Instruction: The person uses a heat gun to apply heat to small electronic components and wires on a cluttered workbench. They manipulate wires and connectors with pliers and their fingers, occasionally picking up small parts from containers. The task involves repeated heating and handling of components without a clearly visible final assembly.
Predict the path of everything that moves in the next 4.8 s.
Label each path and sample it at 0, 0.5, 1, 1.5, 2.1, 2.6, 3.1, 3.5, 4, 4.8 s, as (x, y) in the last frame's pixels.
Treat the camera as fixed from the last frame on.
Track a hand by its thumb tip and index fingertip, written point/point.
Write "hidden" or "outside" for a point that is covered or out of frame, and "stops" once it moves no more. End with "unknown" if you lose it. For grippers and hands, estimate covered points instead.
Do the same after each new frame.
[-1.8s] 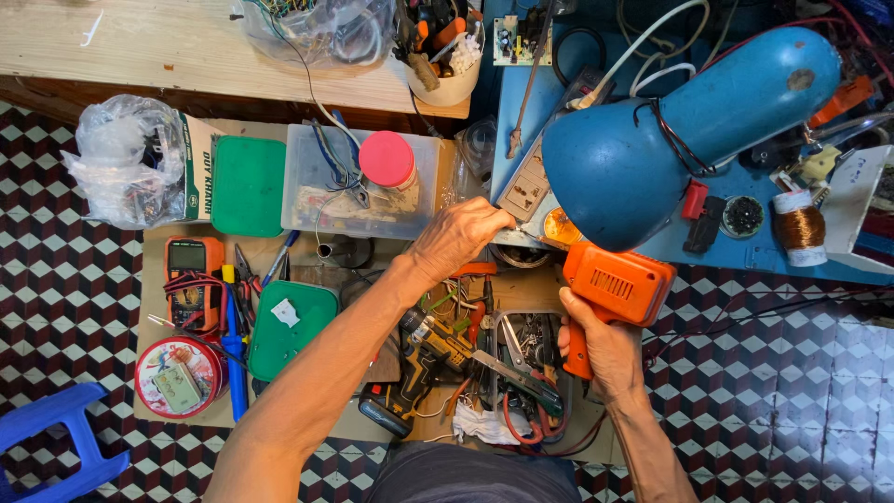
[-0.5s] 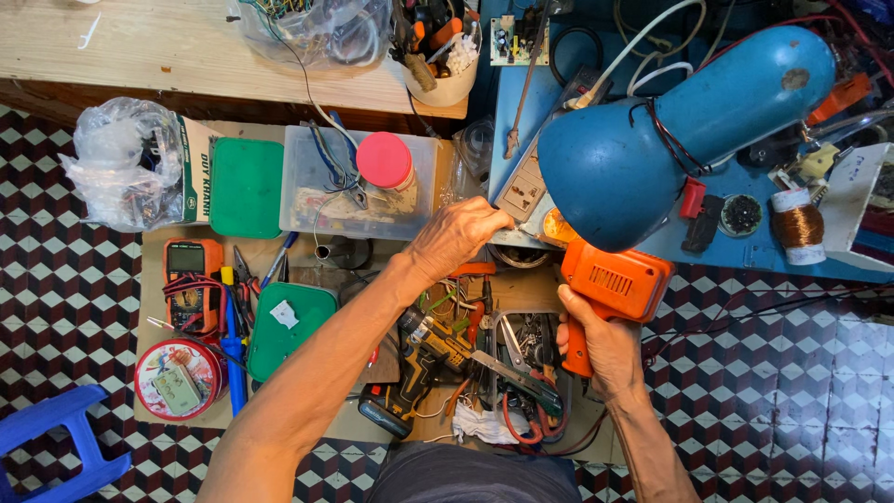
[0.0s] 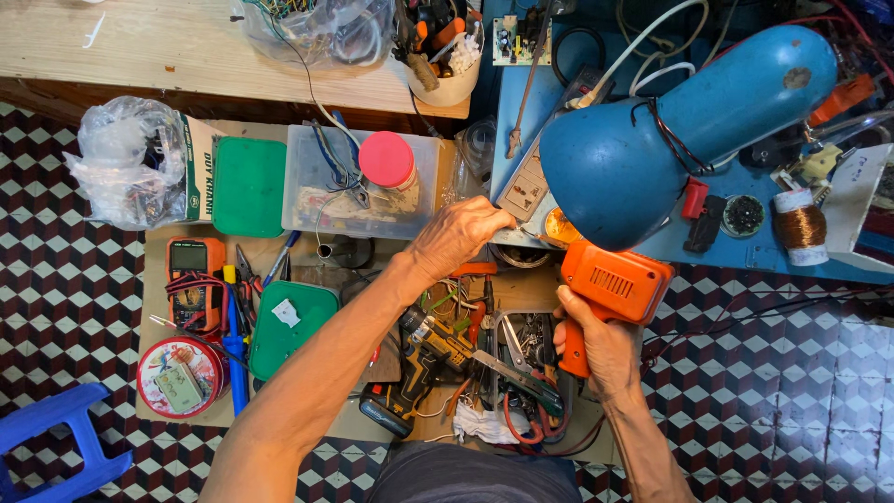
orange soldering gun: (610, 288) (636, 321) (672, 396) (681, 459) (637, 467) (657, 461) (609, 473) outside (576, 491) (614, 468)
thin black cable: hidden hidden (344, 400) (344, 400) (344, 400) (344, 400) (319, 384) (331, 389) (342, 318) (362, 284)
left hand: (493, 226)/(510, 222) (493, 230)/(511, 223) (448, 207)/(454, 192) (405, 252)/(404, 247) (472, 334)/(473, 326) (458, 434)/(454, 442) (368, 373)/(362, 361) (381, 346)/(369, 333) (367, 333)/(360, 335) (412, 275)/(418, 269)
right hand: (565, 295)/(565, 292) (587, 326)/(579, 333) (621, 386)/(614, 381) (619, 436)/(613, 434) (585, 447)/(609, 429) (600, 469)/(613, 442) (552, 469)/(565, 452) (522, 486)/(535, 475) (523, 470)/(534, 458) (561, 456)/(561, 452)

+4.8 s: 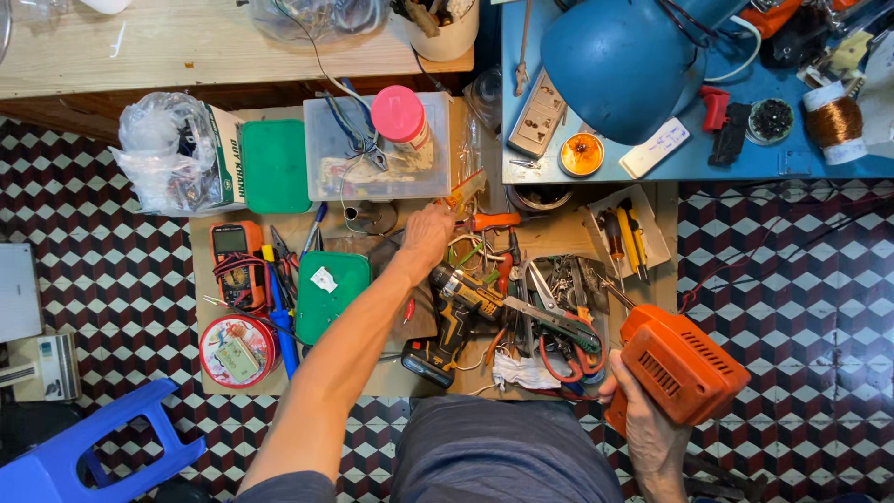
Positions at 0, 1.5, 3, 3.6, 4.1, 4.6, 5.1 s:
orange soldering gun: (675, 366) (665, 316) (671, 312) (650, 309) (645, 305) (646, 314) (618, 301)
thin black cable: (398, 240) (472, 219) (483, 205) (499, 205) (469, 211) (476, 226) (476, 220)
left hand: (445, 223)/(450, 217) (503, 195)/(508, 195) (541, 167)/(508, 159) (524, 192)/(516, 187) (498, 201)/(482, 175) (499, 223)/(503, 223) (500, 204)/(500, 183)
right hand: (616, 363)/(616, 361) (604, 343)/(605, 317) (613, 336)/(609, 312) (599, 344)/(592, 311) (589, 335)/(582, 307) (582, 322)/(585, 307) (554, 324)/(559, 291)

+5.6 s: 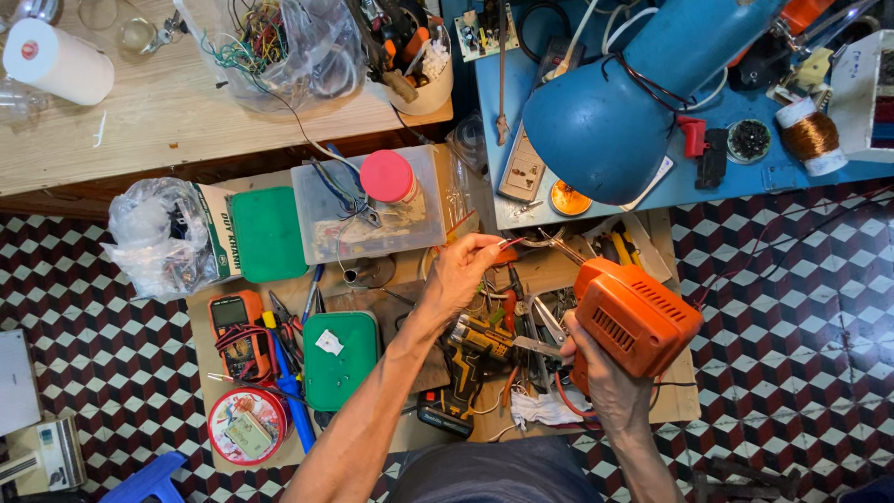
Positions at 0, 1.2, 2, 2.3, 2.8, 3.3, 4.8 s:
orange soldering gun: (630, 319) (608, 284) (604, 279) (604, 280) (625, 301) (619, 294) (611, 287)
thin black cable: (482, 251) (485, 230) (487, 235) (488, 233) (493, 239) (496, 239) (491, 234)
left hand: (496, 246)/(502, 240) (502, 218)/(498, 220) (506, 224)/(502, 222) (504, 223)/(501, 225) (495, 230)/(493, 226) (503, 226)/(503, 224) (502, 220)/(500, 224)
right hand: (566, 343)/(564, 317) (559, 309)/(556, 291) (554, 294)/(558, 289) (555, 296)/(557, 292) (571, 315)/(568, 297) (564, 313)/(561, 294) (562, 311)/(560, 295)

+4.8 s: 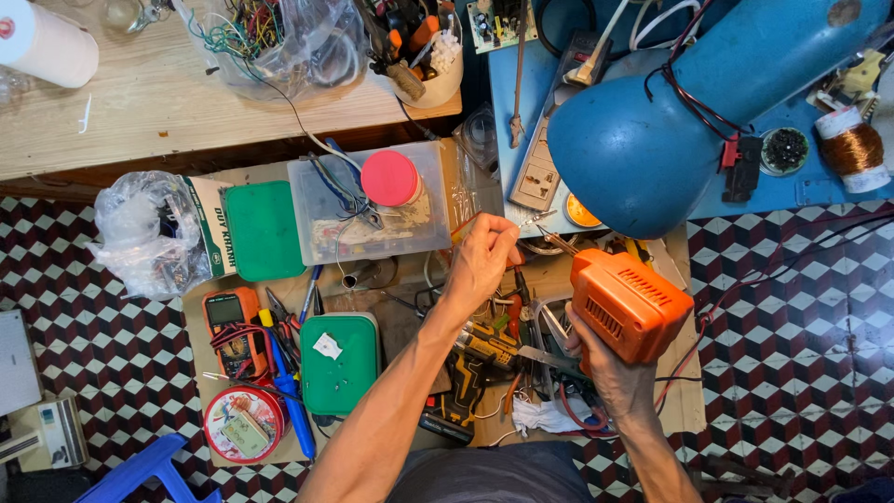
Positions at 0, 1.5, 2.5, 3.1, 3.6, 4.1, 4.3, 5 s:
orange soldering gun: (626, 306) (617, 298) (615, 295) (615, 294) (616, 287) (617, 290) (616, 287) (615, 280)
right hand: (573, 329)/(571, 311) (565, 313)/(566, 306) (564, 309)/(568, 303) (563, 309)/(566, 305) (564, 304)/(569, 298) (564, 305)/(571, 297) (566, 304)/(572, 295) (567, 299)/(574, 294)

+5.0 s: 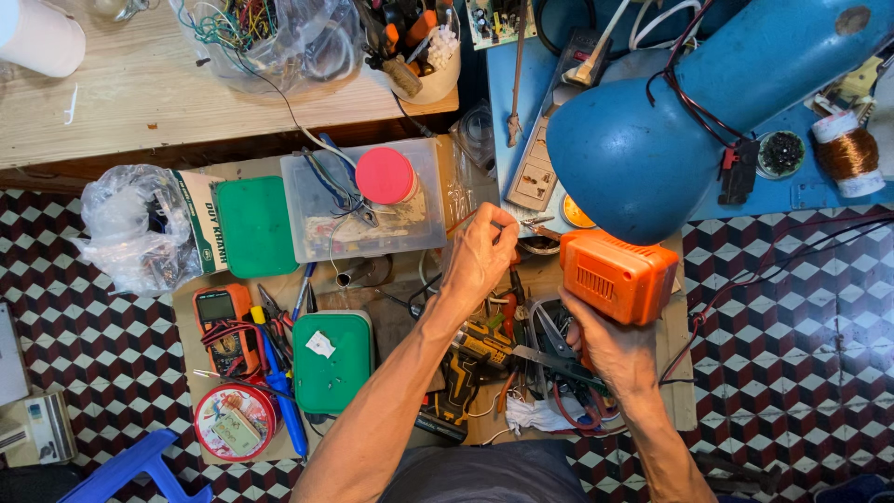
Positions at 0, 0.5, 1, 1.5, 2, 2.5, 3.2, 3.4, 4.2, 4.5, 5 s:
orange soldering gun: (616, 278) (620, 279) (620, 282) (618, 281) (626, 296) (688, 365) (600, 331) (594, 325) (595, 323) (606, 334) (606, 334)
thin black cable: (499, 233) (500, 230) (500, 230) (499, 230) (499, 228) (495, 228) (499, 231) (499, 228) (498, 225) (496, 226) (478, 244)
metal alligator clip: (539, 219) (539, 219) (539, 219) (539, 219) (539, 219) (539, 219) (539, 219) (539, 219) (539, 219) (538, 218) (512, 228)
left hand: (514, 225)/(506, 223) (515, 223)/(508, 223) (515, 223)/(509, 222) (515, 223)/(509, 222) (515, 223)/(509, 224) (511, 221)/(505, 221) (515, 223)/(507, 223) (515, 223)/(507, 222) (514, 221)/(509, 217) (514, 222)/(508, 220) (489, 236)/(490, 231)
right hand: (567, 297)/(573, 292) (568, 296)/(574, 289) (566, 297)/(572, 288) (566, 298)/(573, 289) (572, 311)/(577, 301) (651, 370)/(690, 354) (604, 362)/(640, 338) (597, 353)/(630, 332) (599, 341)/(630, 317) (562, 313)/(575, 295) (520, 270)/(497, 259)

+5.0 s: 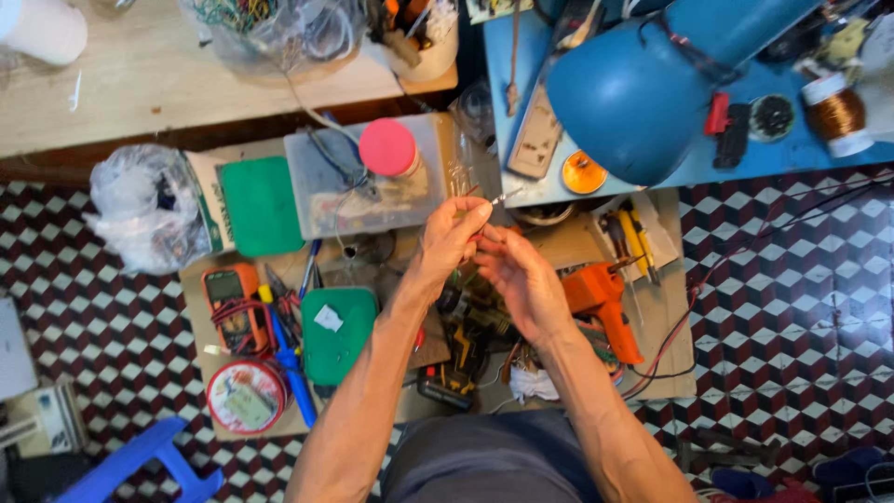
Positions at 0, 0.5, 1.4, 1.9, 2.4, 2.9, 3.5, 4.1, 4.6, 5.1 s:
thin black cable: (475, 214) (350, 335) (338, 359) (338, 359) (338, 359) (338, 359) (356, 299) (406, 347) (416, 343) (408, 339)
metal alligator clip: (508, 196) (355, 289) (349, 291) (349, 291) (349, 291) (349, 291) (395, 311) (478, 348) (502, 346) (502, 338)
red insulating sleeve: (419, 338) (419, 338) (457, 331) (432, 343) (443, 336) (481, 333) (474, 358) (525, 334) (535, 331) (526, 331)
metal alligator clip: hidden (414, 346) (446, 333) (427, 336) (397, 341) (423, 302) (421, 287) hidden hidden hidden
left hand: (486, 205)/(486, 203) (367, 306)/(365, 289) (418, 338)/(418, 316) (417, 342)/(427, 334) (374, 353)/(383, 347) (418, 318)/(411, 310) (362, 279)/(360, 262) (481, 353)/(481, 341) (494, 350)/(492, 339) (488, 346)/(488, 336)
right hand: (517, 237)/(494, 230) (426, 340)/(432, 336) (466, 335)/(463, 317) (449, 341)/(448, 335) (456, 332)/(460, 325) (496, 328)/(493, 325) (486, 368)/(479, 338) (528, 328)/(530, 312) (542, 323)/(545, 310) (534, 322)/(537, 311)

